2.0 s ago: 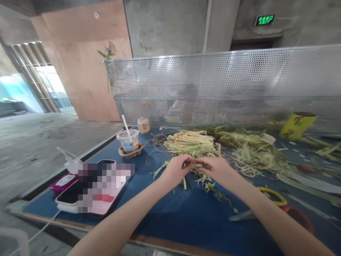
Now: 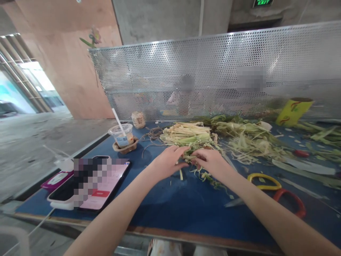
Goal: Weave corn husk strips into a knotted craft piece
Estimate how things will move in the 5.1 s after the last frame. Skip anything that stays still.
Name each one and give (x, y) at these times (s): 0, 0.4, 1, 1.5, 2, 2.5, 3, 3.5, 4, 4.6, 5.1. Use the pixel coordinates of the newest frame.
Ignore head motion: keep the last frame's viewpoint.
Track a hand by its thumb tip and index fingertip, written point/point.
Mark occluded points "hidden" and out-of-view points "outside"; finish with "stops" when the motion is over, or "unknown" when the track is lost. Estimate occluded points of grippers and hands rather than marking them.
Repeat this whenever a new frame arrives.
knotted cross-shaped corn husk piece: (181, 171) (185, 159) (184, 156) (186, 156) (186, 158) (186, 157) (187, 154) (185, 155) (185, 154) (187, 155) (187, 159)
short pale green corn husk strip: (191, 157) (197, 144) (193, 146) hidden hidden hidden hidden hidden hidden hidden hidden
left hand: (187, 167)/(190, 150) (184, 159)/(188, 158) (185, 157)/(184, 145) (187, 159)/(183, 140) (188, 164)/(184, 142) (189, 162)/(186, 150) (189, 161)/(184, 147) (188, 162)/(183, 148) (185, 156)/(178, 145) (183, 158)/(185, 155) (191, 167)/(189, 159)
right hand: (195, 159)/(192, 161) (200, 147)/(197, 149) (197, 149)/(195, 151) (194, 156)/(189, 155) (192, 158)/(187, 158) (194, 156)/(191, 155) (192, 155)/(189, 156) (192, 156)/(189, 159) (193, 156)/(190, 158) (194, 156)/(188, 152) (192, 159)/(185, 156)

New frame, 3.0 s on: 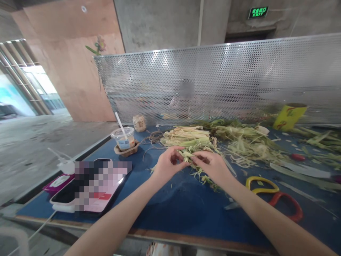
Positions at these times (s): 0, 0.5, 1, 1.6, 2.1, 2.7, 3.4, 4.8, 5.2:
knotted cross-shaped corn husk piece: (187, 157) (186, 158) (185, 157) (188, 158) (187, 161) (187, 165) (188, 166) (190, 181) (190, 181)
short pale green corn husk strip: hidden hidden hidden hidden hidden hidden hidden (191, 159) (181, 152)
left hand: (190, 163)/(184, 150) (189, 164)/(184, 151) (185, 159)/(179, 148) (184, 161)/(185, 158) (192, 169)/(190, 161) (194, 172)/(185, 146) (191, 173)/(188, 146) (189, 161)/(190, 158) (181, 154)/(182, 152)
right hand: (193, 158)/(190, 159) (193, 159)/(190, 161) (193, 159)/(190, 160) (194, 159)/(188, 154) (193, 162)/(186, 158) (192, 164)/(191, 165) (192, 164)/(193, 169) (194, 160)/(195, 166) (233, 167)/(227, 162)

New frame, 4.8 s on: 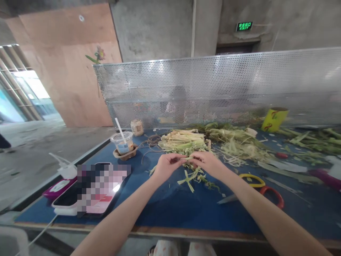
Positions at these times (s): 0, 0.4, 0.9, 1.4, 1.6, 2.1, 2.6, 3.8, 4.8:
scissors with red and yellow handles: (253, 190) (253, 190) (253, 190) (253, 190) (253, 190) (253, 190) (253, 190) (259, 187) (232, 188)
short pale green corn husk strip: (187, 159) (178, 153) (186, 163) (183, 152) (181, 152) (181, 153) (181, 153) (194, 159) (195, 154)
left hand: (186, 161)/(187, 158) (179, 154)/(179, 152) (186, 164)/(185, 161) (184, 157)/(182, 152) (184, 157)/(183, 152) (182, 155)/(184, 156) (185, 158)/(185, 156) (192, 162)/(196, 157) (193, 160)/(196, 153)
right hand: (190, 159)/(191, 165) (225, 165)/(220, 161) (191, 165)/(186, 160) (186, 157)/(184, 156) (186, 157)/(184, 157) (186, 158)/(184, 155) (185, 159)/(184, 159) (246, 186)/(246, 177) (218, 187)/(223, 188)

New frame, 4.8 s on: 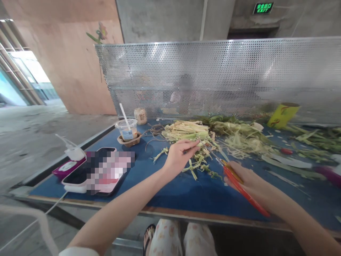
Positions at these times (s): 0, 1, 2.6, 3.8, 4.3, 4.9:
scissors with red and yellow handles: (234, 178) (257, 187) (246, 175) stops
knotted cross-shaped corn husk piece: (191, 169) (191, 169) (191, 169) (191, 169) (187, 166) (192, 150)
short pale green corn husk strip: (201, 144) (220, 147) (194, 148) (189, 143) stops
left hand: (199, 149)/(202, 143) (221, 151)/(210, 139) (196, 151)/(194, 148) (189, 146)/(190, 144) stops
right hand: (222, 176)/(226, 177) (241, 183)/(250, 190) (241, 162)/(236, 156) (214, 147)/(203, 141) (190, 166)/(190, 165) (194, 150)/(191, 148)

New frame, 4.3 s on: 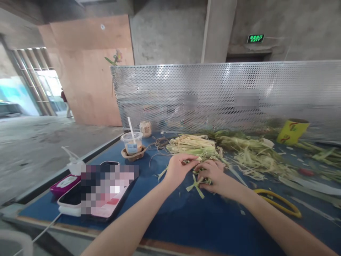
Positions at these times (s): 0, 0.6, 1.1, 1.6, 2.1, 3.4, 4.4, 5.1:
knotted cross-shaped corn husk piece: (196, 185) (201, 167) (200, 165) (204, 164) (204, 167) (203, 171) (209, 172) (207, 169)
left hand: (198, 161)/(199, 158) (200, 162)/(199, 159) (200, 161)/(204, 157) (200, 165)/(203, 159) (200, 168)/(199, 152) (205, 174)/(198, 153) (209, 170)/(206, 170) (215, 177)/(205, 163)
right hand: (199, 186)/(200, 184) (204, 167)/(201, 165) (202, 170)/(198, 165) (202, 168)/(203, 164) (205, 172)/(201, 164) (204, 166)/(206, 169) (208, 164)/(213, 167) (211, 162)/(214, 163)

